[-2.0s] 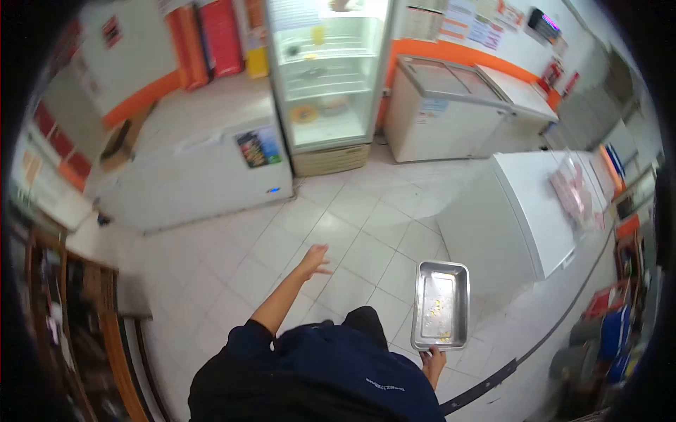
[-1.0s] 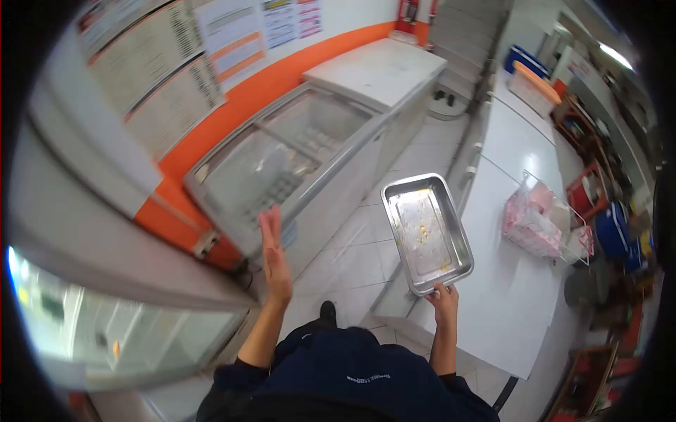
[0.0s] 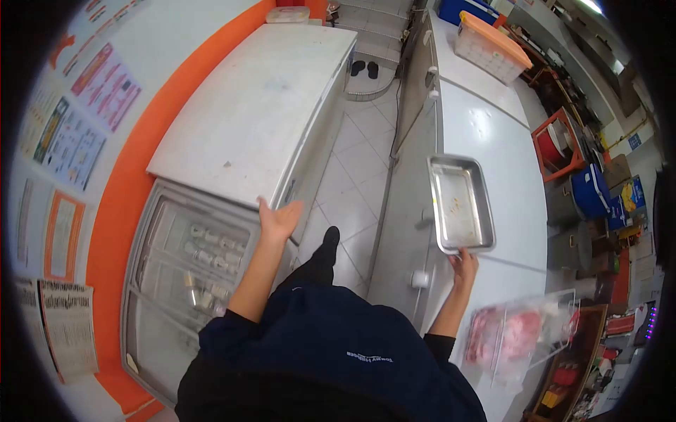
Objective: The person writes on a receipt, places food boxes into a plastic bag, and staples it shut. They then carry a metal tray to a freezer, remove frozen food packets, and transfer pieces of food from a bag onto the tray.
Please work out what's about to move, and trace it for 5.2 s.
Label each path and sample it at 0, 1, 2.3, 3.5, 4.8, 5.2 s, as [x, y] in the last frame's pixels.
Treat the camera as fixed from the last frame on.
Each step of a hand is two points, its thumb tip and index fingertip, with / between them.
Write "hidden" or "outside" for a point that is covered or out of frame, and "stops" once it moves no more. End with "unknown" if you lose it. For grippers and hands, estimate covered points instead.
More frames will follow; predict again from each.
rectangular metal tray: [462, 204] hidden hidden [477, 156] stops
white chest freezer lid: [259, 109] [268, 28] [194, 59] outside stops
yellow plastic bag of frozen food: hidden [327, 32] [323, 39] [326, 43] [327, 47] [326, 49]
bunch of orange frozen food packets: hidden hidden hidden [324, 49] [324, 62] [323, 64]
left hand: [259, 197]/[294, 202] [173, 102]/[186, 120] [128, 45]/[107, 60] [317, 60]/[314, 64] [333, 59]/[330, 62] [345, 56]/[342, 62]
right hand: [461, 249]/[463, 247] [362, 32]/[363, 35] [319, 41]/[319, 42] [319, 45]/[313, 45] [328, 58]/[323, 61] [328, 60]/[326, 64]

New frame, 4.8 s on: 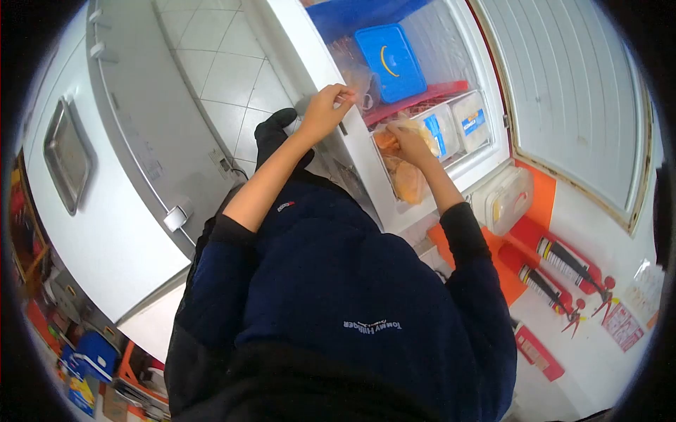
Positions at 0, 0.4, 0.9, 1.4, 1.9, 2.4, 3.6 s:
rectangular metal tray: [67, 156] [67, 156] [67, 156] [62, 155] [68, 124] outside [287, 55]
yellow plastic bag of frozen food: [407, 164] [407, 164] [420, 165] hidden hidden hidden [420, 153]
bunch of orange frozen food packets: [386, 140] [385, 142] [415, 69] hidden hidden [206, 7] [300, 51]
left hand: [353, 98]/[352, 92] [338, 118]/[335, 113] [163, 110]/[166, 107] [83, 168]/[96, 181] [72, 173]/[75, 175] [155, 40]/[164, 39] [247, 103]/[231, 96]
right hand: [386, 149]/[386, 131] [385, 151]/[379, 138] [451, 78]/[406, 31] unknown

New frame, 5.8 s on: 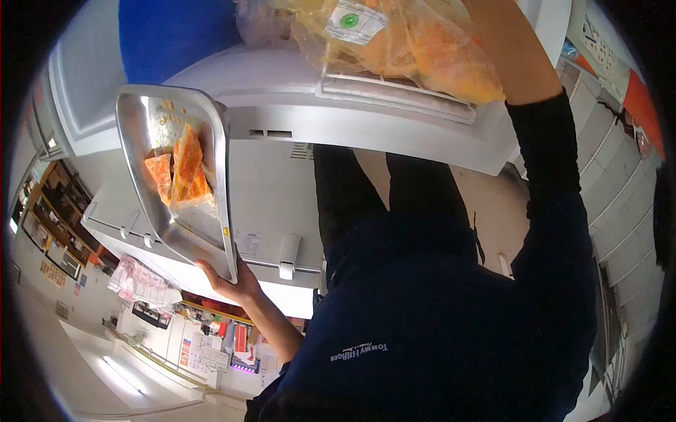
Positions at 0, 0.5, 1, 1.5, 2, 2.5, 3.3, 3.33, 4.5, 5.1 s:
rectangular metal tray: hidden [203, 187] [253, 185] [257, 185] [245, 190] [232, 216] [241, 237] [242, 237] [246, 207] [210, 224]
yellow plastic bag of frozen food: hidden [134, 234] [285, 115] [281, 127] [344, 99] [364, 80] [371, 152] stops
bunch of orange frozen food packets: hidden [191, 183] [224, 170] [224, 173] [216, 183] [220, 209] [226, 229] [226, 229] [227, 200] [206, 226]
bunch of orange frozen food packets: hidden hidden hidden hidden hidden hidden hidden hidden [199, 272] [208, 227]

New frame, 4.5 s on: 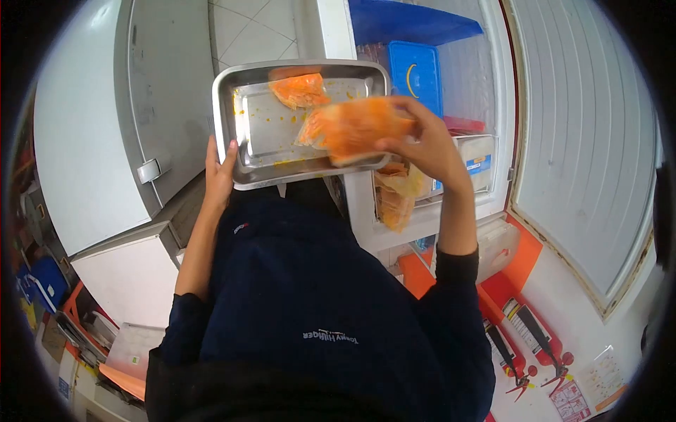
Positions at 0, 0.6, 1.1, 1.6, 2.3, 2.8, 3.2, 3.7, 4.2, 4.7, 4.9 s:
rectangular metal tray: [301, 122] [302, 95] [282, 97] [317, 113] [292, 94] [312, 119] [338, 124] [339, 126] [258, 77] [98, 122] [86, 161]
yellow plastic bag of frozen food: [397, 193] [397, 193] [397, 193] [397, 193] [397, 193] [397, 193] [397, 193] [397, 193] [401, 193] [407, 192] [415, 193]
bunch of orange frozen food packets: [304, 103] [298, 90] [269, 100] [308, 116] [275, 104] [292, 111] [319, 117] [323, 118] [237, 90] hidden hidden
bunch of orange frozen food packets: [362, 129] [298, 92] [266, 102] [308, 114] [281, 97] [310, 122] [332, 130] [329, 147] [242, 101] hidden hidden
orange frozen food packet: hidden hidden [394, 164] [304, 111] [257, 120] [283, 137] [303, 135] [306, 146] [219, 120] hidden hidden
orange frozen food packet: hidden hidden hidden hidden [395, 174] [374, 158] [336, 144] [321, 113] [214, 74] hidden hidden
left hand: [233, 142]/[224, 131] [218, 142]/[215, 127] [212, 136]/[212, 127] [246, 134]/[246, 126] [214, 137]/[214, 125] [246, 138]/[244, 128] [270, 135]/[270, 125] [273, 134]/[274, 125] [175, 138]/[180, 126] [93, 194]/[102, 177] [89, 212]/[100, 205]
right hand: [386, 129]/[391, 109] [390, 172]/[388, 166] [397, 166]/[396, 159] [413, 151]/[413, 149] [403, 181]/[395, 177] [392, 157]/[403, 133] [366, 123]/[382, 112] [435, 105]/[398, 103] [393, 162]/[392, 157] [388, 187]/[392, 179] [401, 208]/[436, 174]

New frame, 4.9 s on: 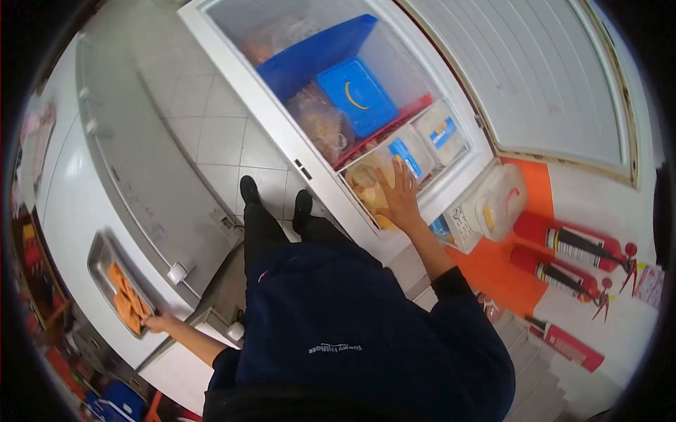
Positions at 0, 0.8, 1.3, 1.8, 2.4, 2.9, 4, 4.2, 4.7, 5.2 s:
rectangular metal tray: [122, 285] [125, 303] [123, 282] stops
yellow plastic bag of frozen food: [375, 193] [398, 205] [379, 188] [366, 182] stops
white plastic tub with blue label: [406, 157] [406, 157] [406, 157] [406, 157] [406, 157] [406, 157] [406, 157] [406, 157] [404, 158] [455, 196]
left hand: [137, 319]/[145, 313] [108, 264]/[109, 280] [308, 161]/[302, 149] [312, 149]/[313, 140] [313, 153]/[314, 142] [318, 155]/[318, 142] stops
right hand: [375, 212]/[380, 167] [420, 228]/[418, 218] [396, 205]/[395, 197] [366, 191]/[367, 184] [449, 149]/[455, 157] [460, 133]/[450, 138] [470, 150]/[457, 151] [435, 165]/[430, 173] [422, 162]/[410, 169] [475, 204]/[462, 205]

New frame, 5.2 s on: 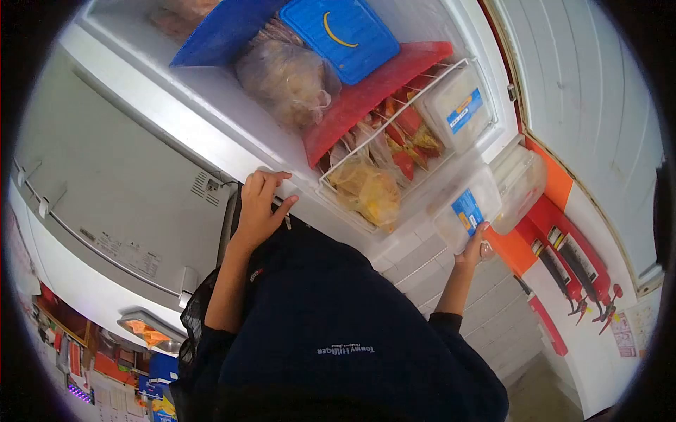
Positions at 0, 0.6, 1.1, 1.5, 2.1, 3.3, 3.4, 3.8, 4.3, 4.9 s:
yellow plastic bag of frozen food: [365, 192] [366, 198] [363, 192] [363, 194] [362, 190] [363, 191] [364, 191] [371, 206] [383, 211] [394, 223]
white plastic tub with blue label: [458, 109] [458, 109] [458, 109] [461, 110] [464, 104] [478, 130] [481, 138] [504, 175] [488, 116] [491, 131]
white plastic tub with blue label: [466, 209] [430, 171] [407, 147] stops
left hand: [294, 198]/[288, 177] [382, 235]/[399, 197] [371, 223]/[372, 213] [367, 245]/[369, 238] [386, 255]/[377, 222] [388, 238]/[378, 208] [388, 238]/[379, 208] [392, 218]/[393, 181] [402, 202]/[385, 174] [365, 184]/[362, 164]
right hand: [486, 221]/[471, 210] [456, 184]/[452, 184] [452, 158]/[453, 161] [472, 139]/[450, 149] [476, 135]/[463, 139] [497, 163]/[485, 151] [497, 174]/[491, 161] [507, 215]/[502, 196] [492, 152]/[480, 137] [437, 188]/[449, 169]

